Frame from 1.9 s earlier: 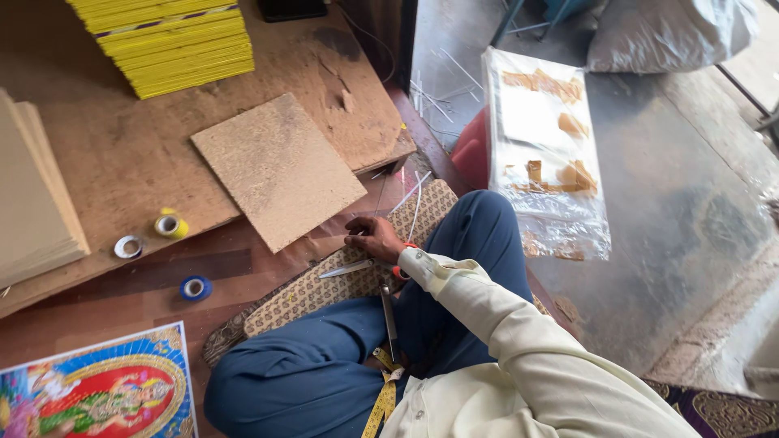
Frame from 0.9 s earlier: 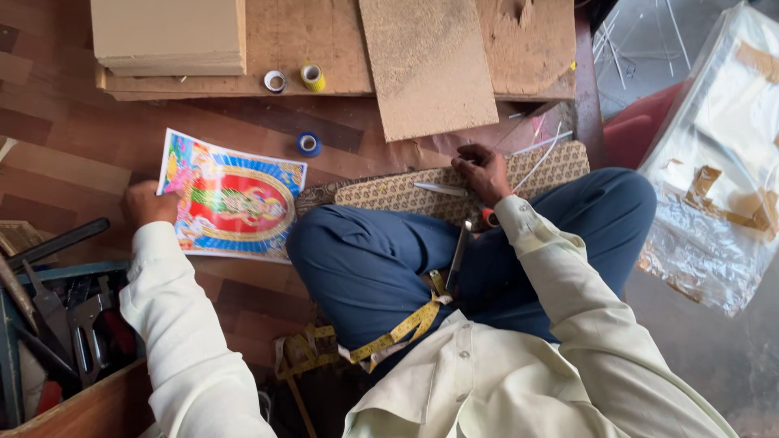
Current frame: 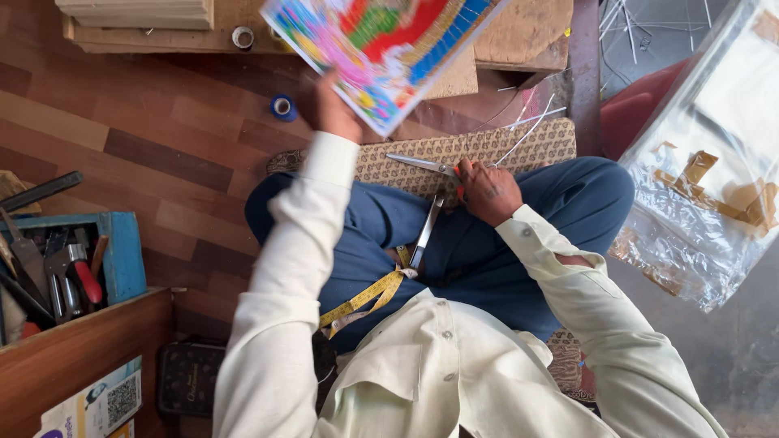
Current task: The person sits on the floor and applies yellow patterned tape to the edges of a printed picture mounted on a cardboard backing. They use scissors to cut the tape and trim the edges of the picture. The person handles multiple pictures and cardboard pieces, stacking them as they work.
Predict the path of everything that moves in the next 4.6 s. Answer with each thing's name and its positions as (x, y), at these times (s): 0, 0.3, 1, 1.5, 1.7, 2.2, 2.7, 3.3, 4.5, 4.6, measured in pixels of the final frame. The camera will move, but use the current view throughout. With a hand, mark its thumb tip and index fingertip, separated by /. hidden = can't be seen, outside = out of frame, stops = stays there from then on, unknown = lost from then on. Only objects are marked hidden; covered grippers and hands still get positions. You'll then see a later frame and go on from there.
colorful printed goddess picture: (387, 18) (400, 53) (412, 71) (411, 84) (410, 85) (411, 85) (413, 85) (427, 84) (438, 84) (438, 85)
orange-handled scissors: (450, 172) (444, 170) (461, 202) (456, 189) (456, 186) (456, 186) (456, 186) (463, 180) (472, 164) (473, 165)
left hand: (337, 59)/(340, 51) (373, 110)/(369, 107) (446, 129)/(446, 128) (450, 132)/(449, 129) (450, 134)/(449, 130) (449, 135)/(449, 132) (451, 136)/(450, 135) (459, 143)/(458, 140) (464, 152)/(459, 144) (464, 152)/(459, 144)
right hand: (460, 190)/(468, 172) (454, 188)/(463, 169) (467, 211)/(452, 212) (459, 200)/(449, 195) (456, 197)/(449, 192) (452, 198)/(448, 192) (449, 202)/(447, 194) (458, 192)/(452, 188) (469, 173)/(463, 173) (470, 173)/(464, 174)

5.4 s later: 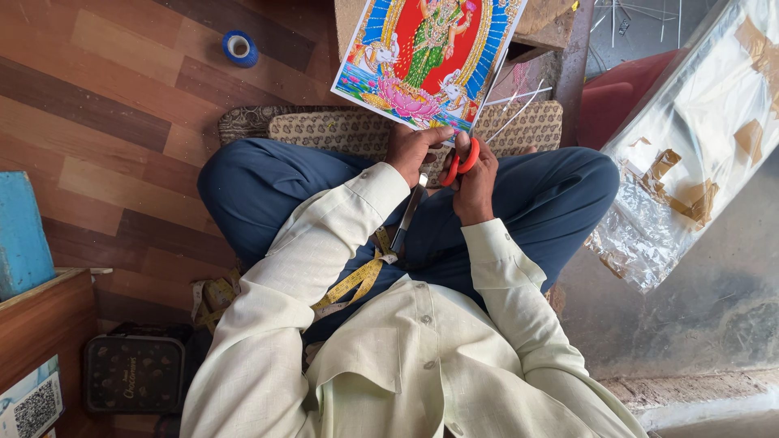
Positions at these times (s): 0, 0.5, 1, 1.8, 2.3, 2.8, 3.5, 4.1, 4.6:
colorful printed goddess picture: (432, 41) (435, 45) (437, 42) (429, 51) (425, 57) (419, 58) (399, 27) (394, 24) outside
orange-handled scissors: (472, 129) (479, 117) (479, 116) (486, 104) (488, 101) (495, 105) (421, 215) (424, 225) (424, 225)
left hand: (447, 131)/(443, 118) (445, 138)/(440, 125) (447, 137)/(443, 123) (438, 147)/(433, 130) (437, 150)/(430, 136) (430, 152)/(423, 138) (422, 118)/(417, 118) (426, 137)/(420, 135) (341, 61)/(333, 42)
right hand: (465, 133)/(455, 146) (476, 120)/(462, 133) (472, 120)/(463, 137) (481, 103)/(473, 125) (484, 96)/(472, 114) (487, 99)/(474, 117) (417, 246)/(423, 224) (446, 114)/(438, 109) (453, 79)/(459, 63)

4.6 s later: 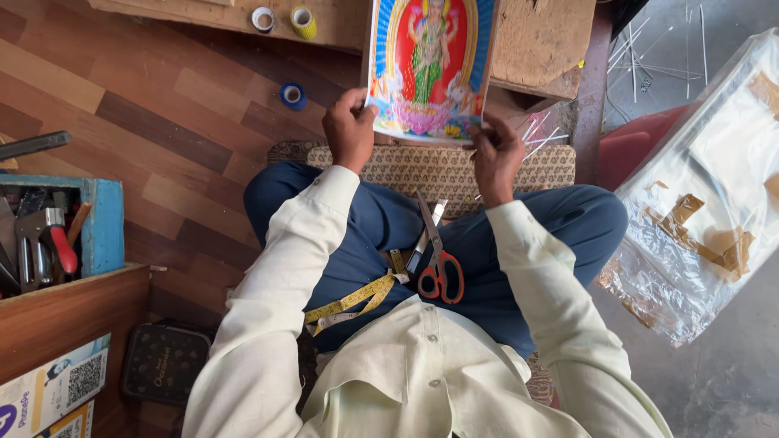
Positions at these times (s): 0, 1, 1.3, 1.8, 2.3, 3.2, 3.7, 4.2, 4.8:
colorful printed goddess picture: (430, 51) (427, 38) (427, 37) (429, 37) (430, 50) (434, 39) (430, 41) (430, 44) (452, 6)
left hand: (375, 108)/(369, 94) (370, 105)/(369, 72) (377, 112)/(369, 70) (378, 109)/(370, 69) (389, 119)/(381, 83) (382, 98)/(378, 78) (377, 97)/(370, 75) (386, 96)/(387, 93) (389, 83)/(391, 74)
right hand: (472, 125)/(478, 112) (459, 125)/(471, 103) (456, 125)/(473, 100) (455, 121)/(473, 95) (464, 119)/(487, 93) (467, 118)/(489, 92) (461, 117)/(485, 93) (480, 101)/(483, 94) (491, 92)/(488, 80)

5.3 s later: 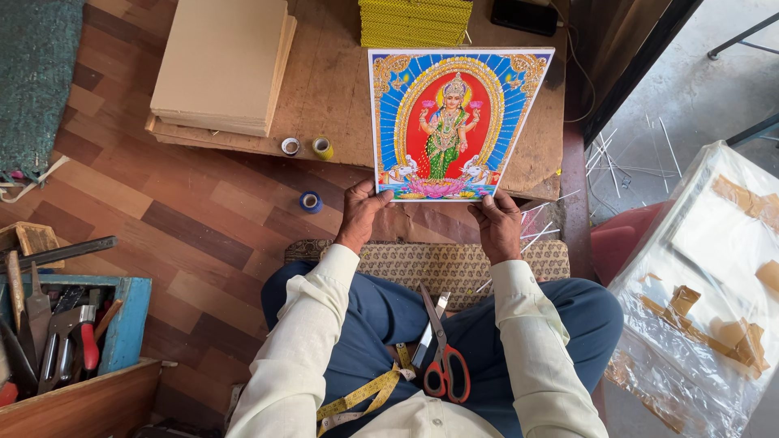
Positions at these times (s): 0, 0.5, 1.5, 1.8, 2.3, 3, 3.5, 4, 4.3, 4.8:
colorful printed goddess picture: (448, 130) (448, 130) (430, 158) (431, 165) (429, 162) (430, 155) (435, 165) (420, 194) (427, 190) (416, 184)
orange-handled scissors: (443, 346) (443, 346) (443, 346) (443, 346) (443, 346) (443, 346) (443, 346) (443, 346) (442, 343) (441, 365)
left hand: (392, 190)/(395, 179) (392, 190)/(394, 180) (394, 196)/(396, 192) (380, 188)/(369, 180) (391, 217)/(386, 192) (404, 217)/(397, 206) (390, 206)/(389, 205) (418, 234)/(420, 233) (431, 240)/(434, 237) (444, 243)/(444, 236)
right hand: (487, 193)/(484, 185) (487, 195)/(484, 185) (485, 201)/(478, 195) (488, 202)/(492, 193) (466, 215)/(478, 195) (478, 201)/(500, 185) (490, 215)/(488, 206) (461, 336)/(463, 334) (453, 387)/(450, 343) (448, 371)/(439, 384)

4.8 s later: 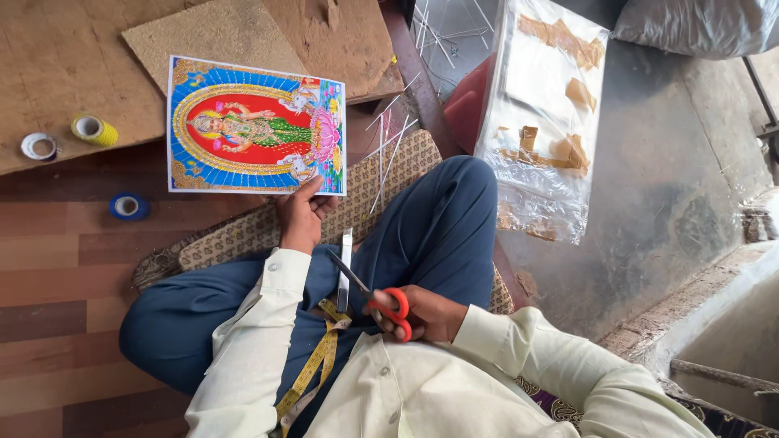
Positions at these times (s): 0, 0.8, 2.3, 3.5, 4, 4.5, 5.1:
colorful printed goddess picture: (257, 129) (272, 136) (278, 132) (290, 131) (292, 131) (296, 129) (299, 130)
orange-handled scissors: (370, 296) (364, 222) (365, 208) (372, 192) (373, 192) (375, 183) (378, 172)
left hand: (318, 180)/(316, 173) (341, 173)/(338, 167) (346, 176)/(346, 171) (354, 181)/(348, 169) (356, 181)/(350, 172) (360, 183)/(354, 182) (362, 185)/(355, 176)
right hand: (379, 296)/(376, 310) (364, 231)/(356, 236) (360, 218)/(355, 218) (368, 195)/(366, 204) (369, 196)/(364, 202) (373, 183)/(374, 198) (377, 170)/(375, 188)

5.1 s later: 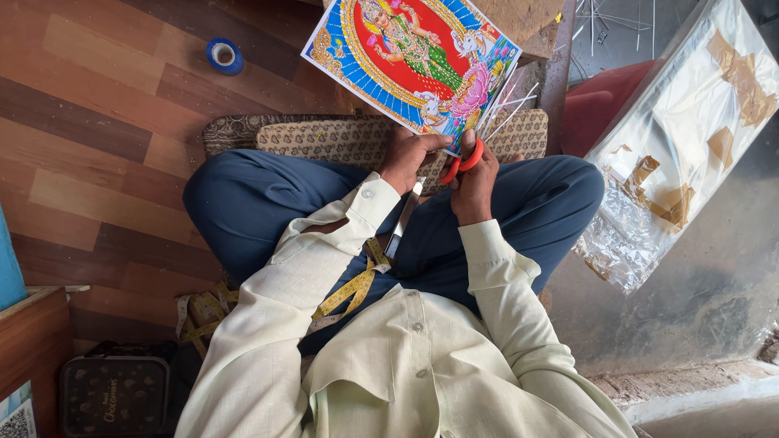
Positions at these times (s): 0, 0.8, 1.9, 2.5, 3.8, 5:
colorful printed goddess picture: (413, 51) (412, 55) outside outside outside outside
orange-handled scissors: (476, 134) (484, 126) (412, 221) stops
left hand: (447, 139)/(443, 126) (444, 143)/(441, 121) (331, 47)/(312, 14) (346, 91)/(335, 39) (353, 80)/(318, 30) (539, 237)/(574, 223)
right hand: (474, 131)/(460, 148) (482, 123)/(470, 144) (443, 128)/(466, 72) (441, 81)/(453, 40) (435, 77)/(451, 48) (558, 251)/(549, 249)

